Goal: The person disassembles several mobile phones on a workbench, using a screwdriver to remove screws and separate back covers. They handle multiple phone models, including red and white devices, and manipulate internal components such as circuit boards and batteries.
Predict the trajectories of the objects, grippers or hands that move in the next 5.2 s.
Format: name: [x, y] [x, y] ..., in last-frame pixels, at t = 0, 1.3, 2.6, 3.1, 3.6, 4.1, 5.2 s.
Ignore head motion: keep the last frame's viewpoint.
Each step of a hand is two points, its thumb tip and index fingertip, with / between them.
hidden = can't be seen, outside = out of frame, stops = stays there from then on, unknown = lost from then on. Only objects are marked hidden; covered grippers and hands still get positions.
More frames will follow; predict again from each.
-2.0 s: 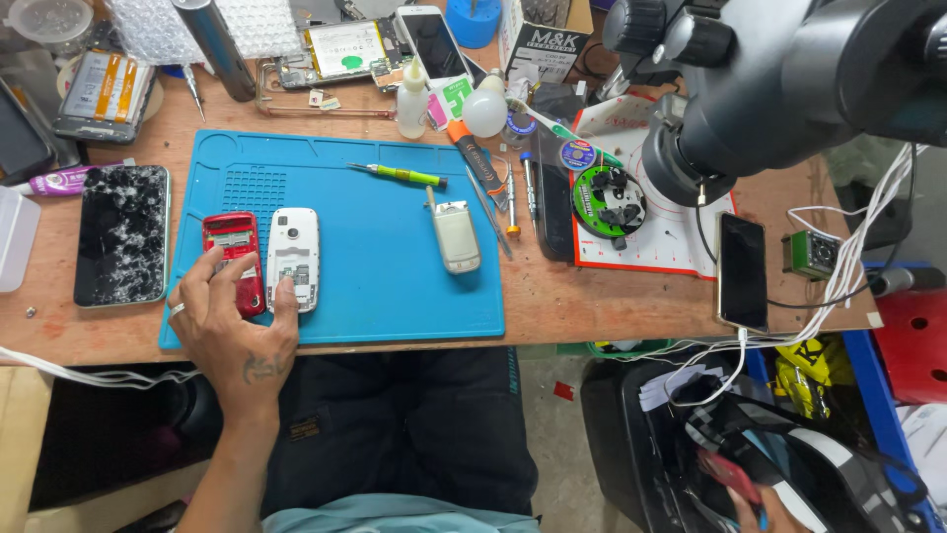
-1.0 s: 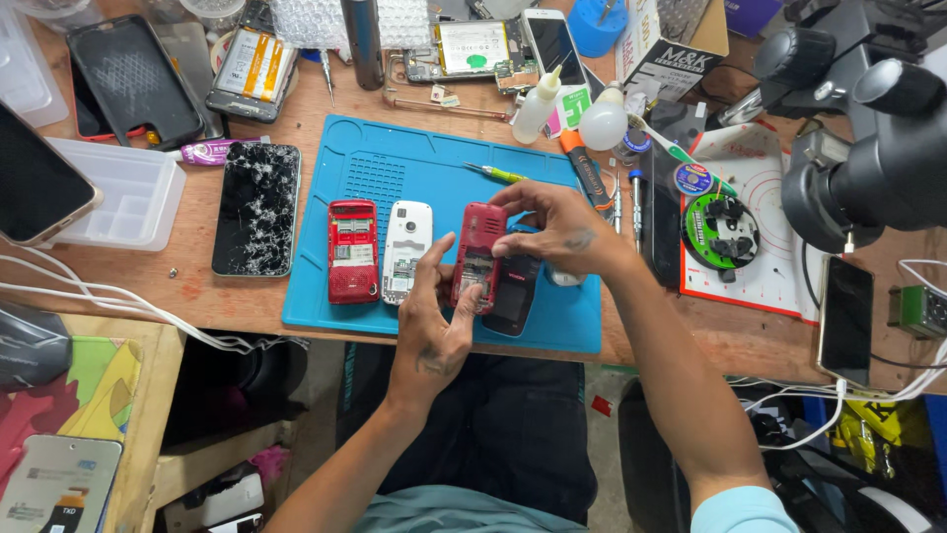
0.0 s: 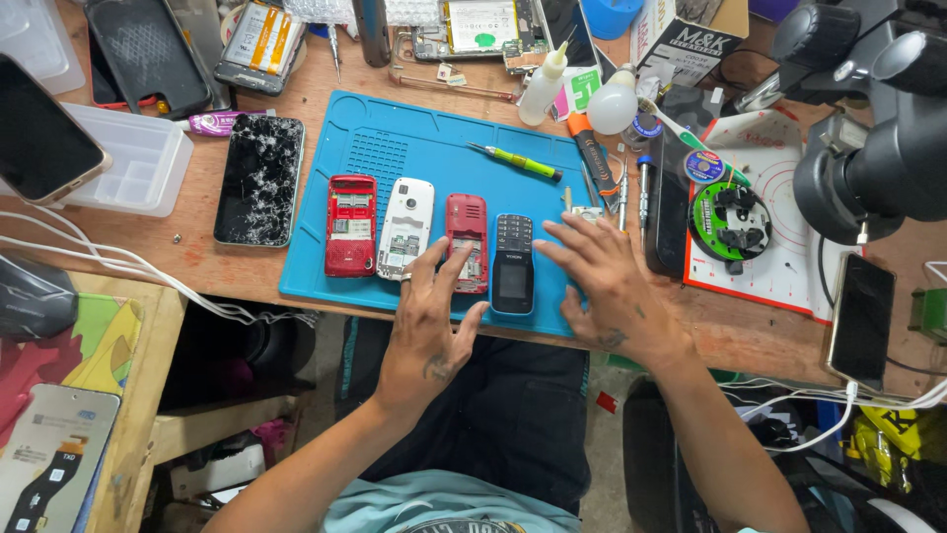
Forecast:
dark red keypad phone with speaker grille: [466, 241] [496, 223] stops
blue keypad phone: [512, 265] [476, 126] [473, 141] [475, 144] [476, 144] [473, 140] [468, 136]
precision screwdriver with orange cap: [623, 192] [623, 192] outside outside hidden hidden hidden
precision screwdriver with blue cap: [644, 192] [644, 192] [644, 192] [644, 192] [644, 192] [637, 154] [627, 131]
left hand: [479, 307]/[465, 243] [494, 144]/[488, 134] [480, 152]/[473, 126] [483, 154]/[476, 129] [484, 152]/[477, 132] [482, 151]/[472, 127] [476, 146]/[467, 127]
right hand: [567, 294]/[537, 247] [602, 80]/[592, 78] outside outside unknown

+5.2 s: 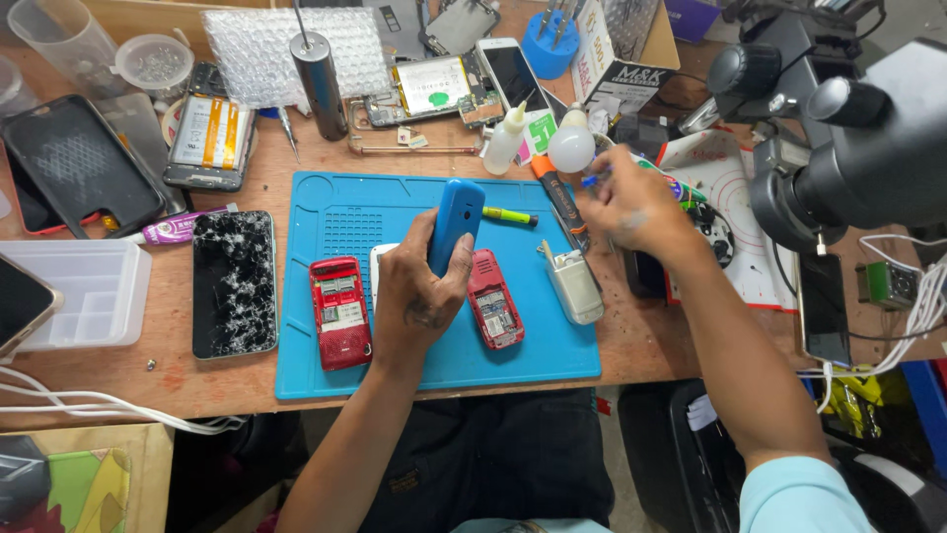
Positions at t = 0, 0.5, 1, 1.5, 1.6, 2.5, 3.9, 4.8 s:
dark red keypad phone with speaker grille: [494, 299] [494, 299] [494, 299] [494, 299] [494, 299] [484, 295] [518, 246] [518, 246]
blue keypad phone: [456, 227] [457, 228] [455, 227] [433, 217] [429, 216] [305, 210] [435, 302] [453, 287]
precision screwdriver with blue cap: [596, 182] outside [576, 4] [576, 4] [576, 4] [576, 4] [576, 4] hidden
precision screwdriver with red cap: [287, 127] [287, 127] [287, 127] [287, 127] [287, 127] [287, 127] hidden [534, 246]
left hand: [467, 236]/[451, 214] [468, 234]/[451, 211] [466, 233]/[449, 212] [445, 224]/[428, 205] [441, 219]/[425, 201] [286, 216]/[303, 201] [448, 307]/[418, 266] [470, 307]/[441, 255]
right hand: [587, 204]/[603, 174] outside [596, 13]/outside [583, 253]/[592, 244] [583, 253]/[587, 241] [467, 365]/[462, 318] [252, 152]/[251, 146] [558, 253]/[559, 231]

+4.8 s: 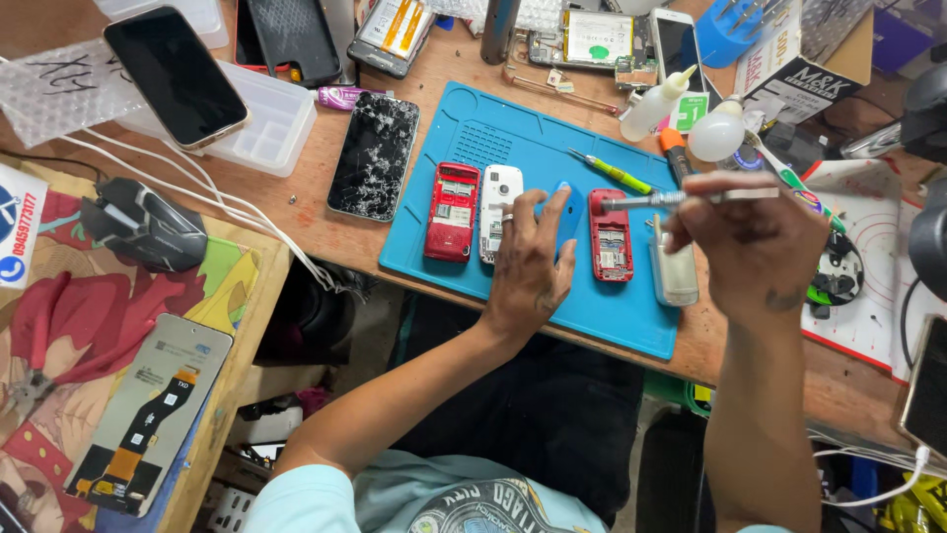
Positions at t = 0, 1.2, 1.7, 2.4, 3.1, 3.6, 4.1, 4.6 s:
red keypad phone with open back and white label: [453, 212] [450, 211] [440, 219] [502, 248] [538, 265] stops
white keypad phone with open back: [499, 212] [499, 212] [510, 174] [522, 191] stops
blue keypad phone: [559, 222] [600, 200] stops
precision screwdriver with red cap: [658, 200] hidden [536, 235] [601, 248] [675, 262] [651, 264] [642, 268] [662, 288]
left hand: [569, 245]/[561, 186] [466, 242]/[423, 194] [452, 245]/[411, 206] [486, 281]/[478, 211] [515, 294]/[507, 231] [514, 295]/[510, 240] stops
right hand: [688, 204]/[695, 185] [552, 261]/[577, 226] [535, 231]/[526, 205] [609, 260]/[612, 230] [681, 268]/[686, 260] [648, 264]/[689, 233] [628, 268]/[661, 241] [655, 290]/[697, 262]

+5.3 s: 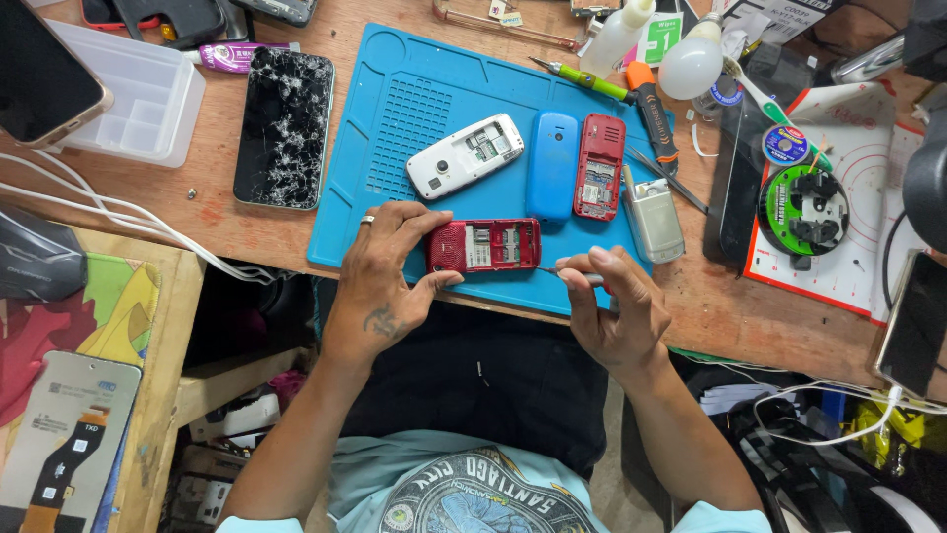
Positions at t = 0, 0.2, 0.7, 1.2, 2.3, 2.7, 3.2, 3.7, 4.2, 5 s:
precision screwdriver with red cap: [584, 277] [587, 276] [580, 273] [569, 254] [570, 260] [578, 261] [603, 262] [594, 269] [566, 280] [553, 277]
right hand: [567, 270]/[598, 250] [572, 270]/[606, 246] [556, 267]/[587, 240] [539, 255]/[581, 209] [558, 271]/[586, 226] [566, 272]/[604, 222] [593, 270]/[650, 221] [581, 278]/[632, 235] [552, 285]/[586, 264] [547, 278]/[561, 252]

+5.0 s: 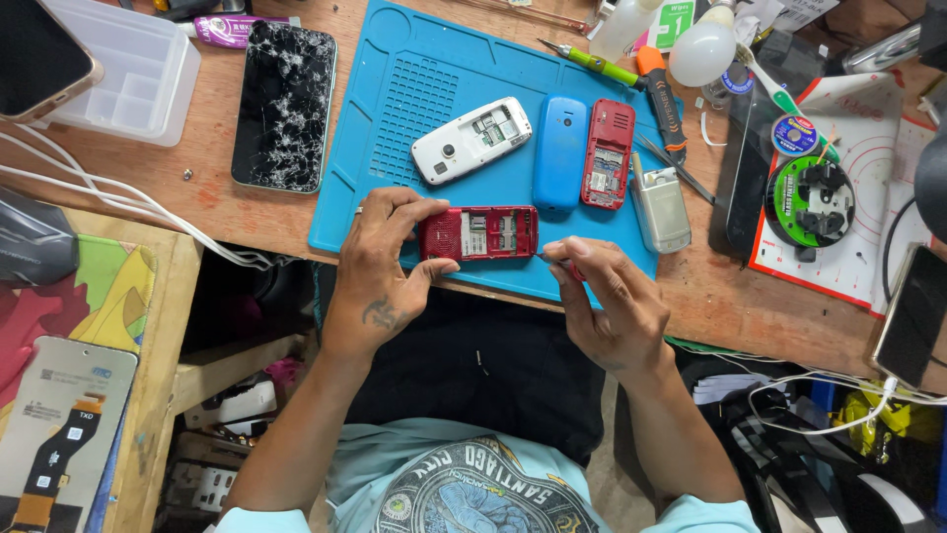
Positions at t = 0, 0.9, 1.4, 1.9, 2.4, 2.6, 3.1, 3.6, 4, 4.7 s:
precision screwdriver with red cap: [562, 262] [570, 261] [571, 252] [569, 254] [569, 251] [570, 248] [571, 262] [577, 252] stops
right hand: [555, 264]/[573, 237] [557, 262]/[587, 243] [564, 259]/[592, 226] [549, 269]/[586, 231] [546, 252]/[583, 229] [557, 254]/[590, 230] [548, 269]/[587, 250] [565, 255]/[604, 238] [556, 251]/[603, 230] [563, 246]/[615, 227]

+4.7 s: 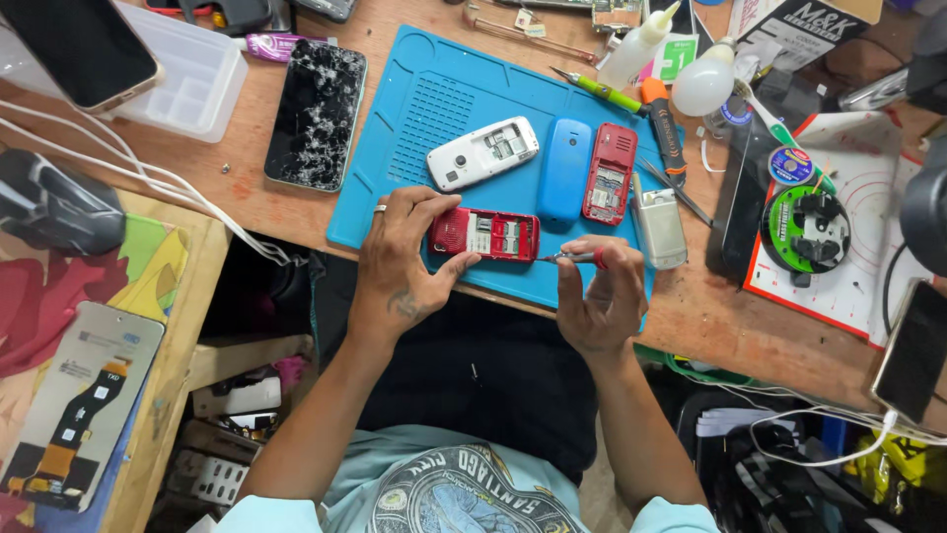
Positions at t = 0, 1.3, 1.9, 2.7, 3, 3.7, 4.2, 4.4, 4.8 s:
precision screwdriver with red cap: [577, 258] [618, 260] [611, 254] [615, 244] [608, 242] [608, 243] [576, 193] [532, 205] [567, 194]
left hand: [475, 261]/[452, 202] [445, 187]/[436, 189] [359, 156]/[351, 159] [307, 271]/[302, 271] [312, 249]/[304, 247] [343, 204]/[352, 191] [462, 265]/[459, 198] [454, 262]/[453, 197] [453, 262]/[455, 200]
right hand: [563, 256]/[610, 238] [606, 264]/[689, 247] [602, 260]/[681, 240] [608, 246]/[682, 226] [603, 245]/[676, 223] [601, 246]/[670, 225] [566, 205]/[628, 154] [526, 217]/[561, 169] [555, 206]/[605, 162]

